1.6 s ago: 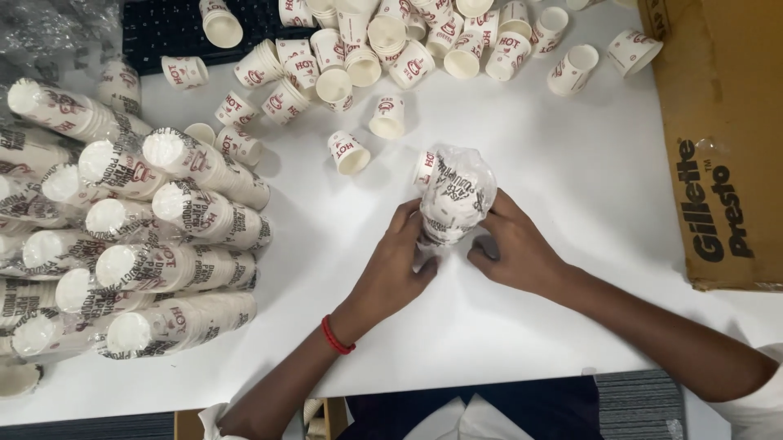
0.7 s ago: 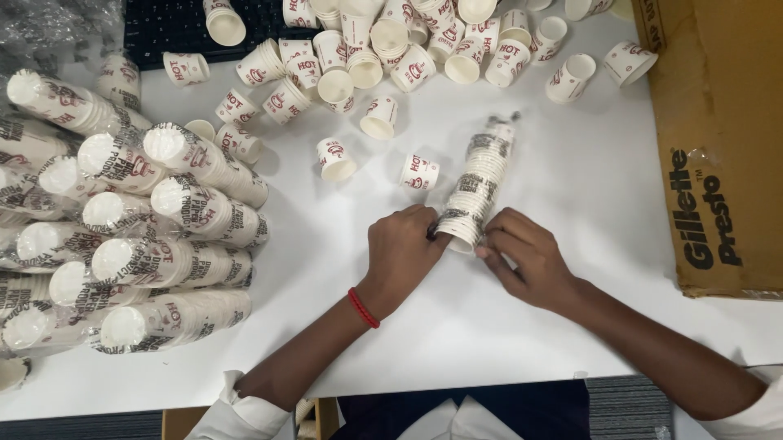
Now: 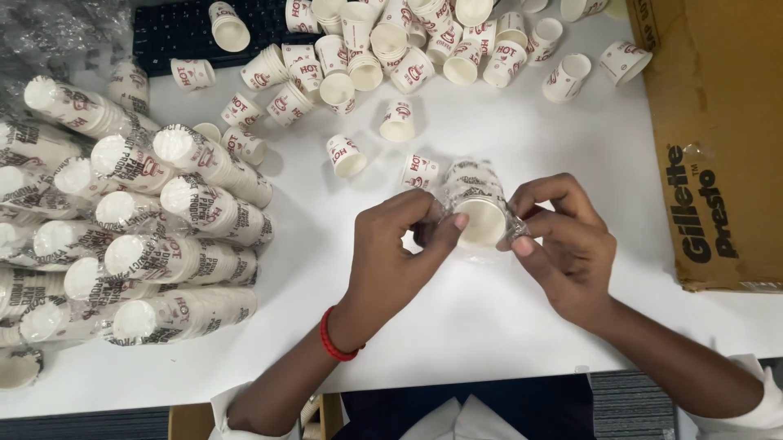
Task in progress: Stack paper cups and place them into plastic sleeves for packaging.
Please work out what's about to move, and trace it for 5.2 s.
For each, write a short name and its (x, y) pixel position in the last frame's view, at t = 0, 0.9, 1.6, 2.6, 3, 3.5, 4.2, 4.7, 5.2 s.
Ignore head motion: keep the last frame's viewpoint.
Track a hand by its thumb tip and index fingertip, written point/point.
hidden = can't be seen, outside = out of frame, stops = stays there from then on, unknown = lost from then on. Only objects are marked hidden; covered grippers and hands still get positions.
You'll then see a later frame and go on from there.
sleeved stack of paper cups: (476, 205) (482, 230) (482, 228) (483, 233) (504, 173) (339, 256) (203, 183) (220, 193) (220, 193)
left hand: (462, 219)/(433, 233) (479, 255)/(469, 242) (500, 270)/(474, 235) (481, 250)/(474, 249) (486, 261)/(480, 231) (383, 270)/(348, 239) (244, 217)/(262, 162) (411, 210)/(401, 160) (376, 182)/(350, 151)
right hand: (511, 240)/(503, 244) (482, 256)/(490, 247) (490, 241)/(487, 238) (481, 249)/(487, 235) (560, 138)/(540, 147) (442, 246)/(435, 245) (439, 255)/(433, 251) (444, 252)/(433, 238) (412, 217)/(399, 191)

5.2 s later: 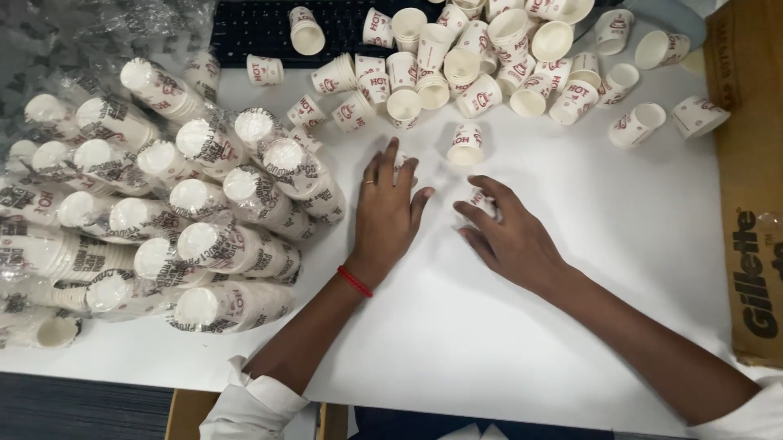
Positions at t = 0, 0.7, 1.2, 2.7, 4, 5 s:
white paper cup: (399, 171) (467, 211) hidden hidden hidden hidden
white paper cup: (482, 202) (508, 188) (480, 232) hidden hidden hidden
white paper cup: (465, 144) (465, 144) (465, 144) (421, 180) hidden hidden
tall stack of paper cups: hidden hidden hidden (473, 241) (496, 237) (511, 231)
short stack of paper cups: hidden hidden hidden hidden (490, 93) (484, 208)
left hand: (434, 191)/(414, 157) (486, 222)/(479, 185) (488, 265)/(473, 170) (437, 195)/(428, 158) (457, 220)/(476, 184) (482, 210)/(480, 180)
right hand: (464, 232)/(458, 204) (511, 186)/(511, 166) (471, 249)/(471, 216) (499, 184)/(474, 156) (499, 219)/(478, 212) (544, 196)/(523, 171)

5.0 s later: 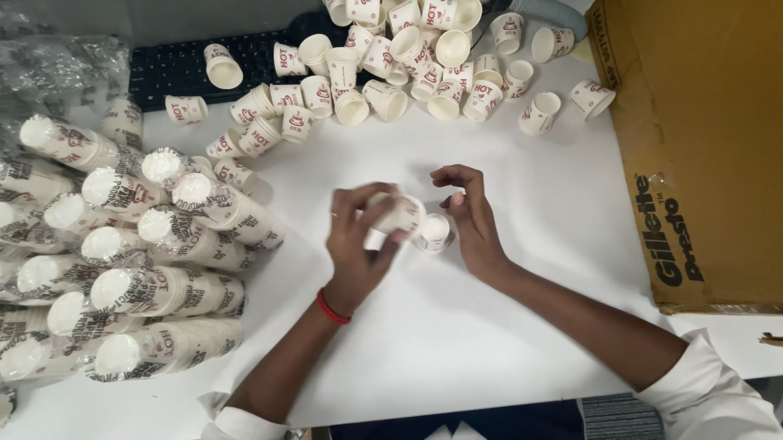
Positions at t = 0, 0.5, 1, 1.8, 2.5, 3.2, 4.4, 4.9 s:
tall stack of paper cups: (432, 233) (428, 231) (439, 235) (441, 233) (441, 233) (441, 233) (441, 245) (446, 242)
short stack of paper cups: (399, 216) (421, 215) hidden hidden hidden hidden hidden hidden
short stack of paper cups: (352, 108) (352, 108) (352, 108) (376, 93) (387, 178) (373, 171) hidden hidden
short stack of paper cups: hidden hidden hidden hidden hidden (412, 94) (460, 224) hidden
left hand: (404, 218)/(394, 191) (439, 240)/(416, 189) (447, 255)/(442, 210) (393, 116)/(401, 88) (392, 191)/(392, 154) (386, 184)/(376, 133) (461, 262)/(451, 210) (423, 252)/(439, 216)
right hand: (458, 195)/(441, 175) (428, 217)/(424, 191) (426, 224)/(413, 202) (465, 166)/(450, 176) (413, 111)/(403, 90) (410, 115)/(406, 87) (453, 242)/(453, 216) (426, 248)/(431, 209)

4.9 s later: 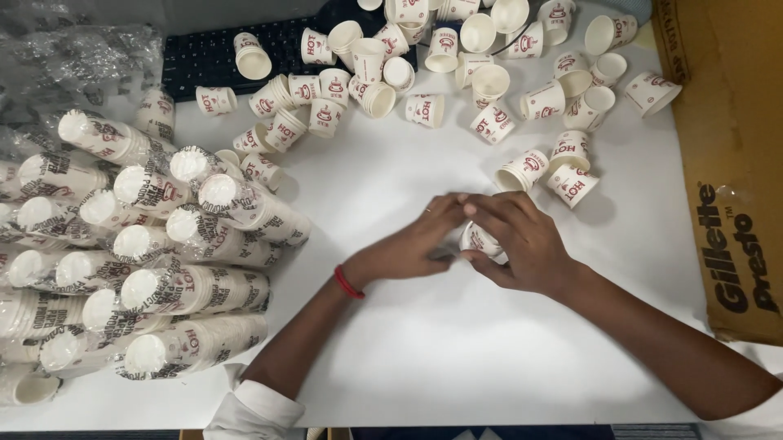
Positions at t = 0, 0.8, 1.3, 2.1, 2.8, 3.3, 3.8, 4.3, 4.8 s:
tall stack of paper cups: (482, 242) (489, 233) (489, 233) (489, 233) (489, 233) (483, 240) (477, 226) (482, 215) (482, 212)
short stack of paper cups: (372, 95) (386, 121) (496, 191) (511, 170) (530, 169) (507, 228) hidden hidden hidden
short stack of paper cups: (270, 95) (270, 95) (270, 95) (263, 89) (377, 108) (394, 157) (429, 197) hidden hidden
white paper cup: (571, 185) (571, 185) (571, 185) (571, 185) (571, 185) (571, 185) (571, 185) (571, 185) (581, 154)
left hand: (456, 251)/(475, 213) (378, 136)/(368, 113) (480, 201)/(479, 157) (309, 125)/(277, 75) (377, 133)/(361, 98) (384, 157)/(388, 152) (444, 206)/(427, 162) (512, 235)/(493, 196) (512, 238)/(492, 192)
right hand: (461, 248)/(468, 208) (523, 199)/(522, 156) (493, 188)/(500, 142) (506, 167)/(514, 150) (533, 155)/(540, 137) (483, 251)/(497, 198) (457, 257)/(485, 188) (491, 249)/(519, 162) (562, 193)/(559, 157)

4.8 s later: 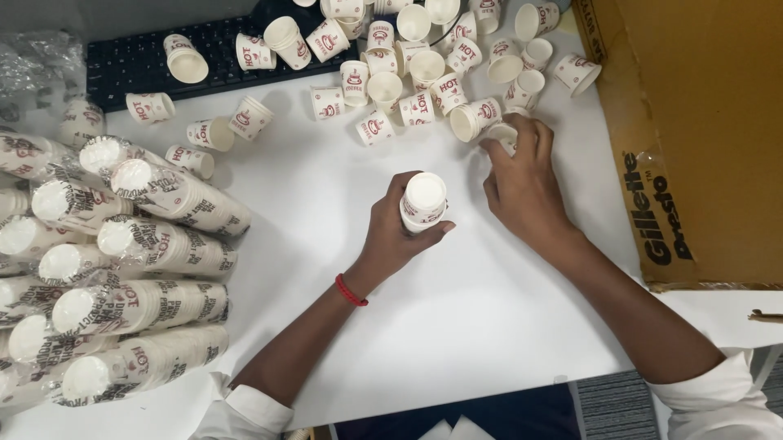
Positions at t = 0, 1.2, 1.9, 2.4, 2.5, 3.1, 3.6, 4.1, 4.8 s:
tall stack of paper cups: (422, 203) (432, 205) (432, 202) (434, 199) (431, 204) (428, 207) (432, 210) (432, 217) (439, 218)
white paper cup: (499, 138) (431, 193) hidden hidden hidden hidden hidden hidden hidden
short stack of paper cups: (475, 119) (475, 119) (453, 136) (477, 130) (472, 156) hidden hidden hidden hidden
left hand: (453, 225)/(429, 182) (455, 227)/(444, 181) (456, 228)/(441, 185) (458, 228)/(443, 184) (456, 229)/(442, 185) (333, 162)/(332, 135) (331, 160)/(307, 117) unknown
right hand: (496, 177)/(490, 143) (407, 216)/(439, 200) (456, 162)/(444, 113) (481, 137)/(477, 95) (460, 179)/(466, 130) (476, 186)/(445, 154) (465, 176)/(435, 186) (450, 177)/(428, 199) (440, 168)/(421, 195)

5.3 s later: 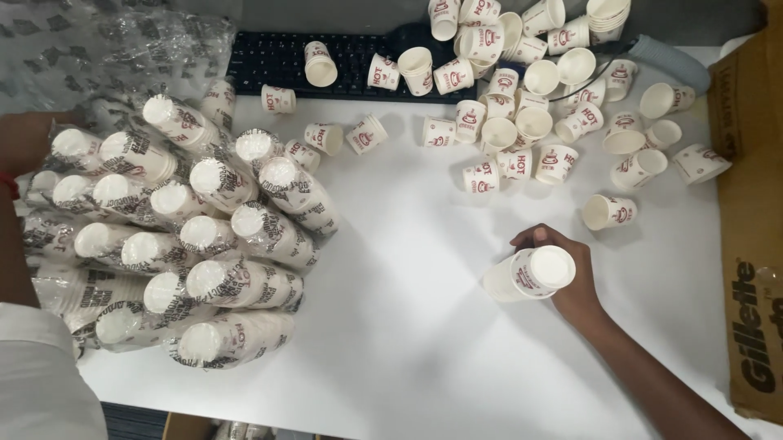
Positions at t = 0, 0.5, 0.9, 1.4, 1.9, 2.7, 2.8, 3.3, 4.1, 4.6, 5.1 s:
tall stack of paper cups: (530, 274) (522, 265) (511, 264) (515, 260) (528, 260) stops
clear printed plastic sleeve: hidden hidden hidden hidden hidden (600, 337) (577, 333) (436, 402) (418, 421) (475, 375) (599, 396)
clear printed plastic sleeve: hidden hidden (355, 134) (392, 178) stops
clear printed plastic sleeve: hidden hidden (364, 57) (384, 86) stops
left hand: (78, 147)/(81, 120) (7, 74)/(9, 74) (242, 14)/(235, 27) unknown
right hand: (538, 232)/(517, 252) (533, 256)/(516, 252) (539, 248)/(518, 241) (545, 239)/(525, 240) (548, 307)/(550, 311) (642, 333)/(741, 289) (615, 321)/(645, 303) (511, 341)/(514, 319) (468, 347)/(450, 337) (559, 292)/(536, 277) (612, 277)/(601, 266)

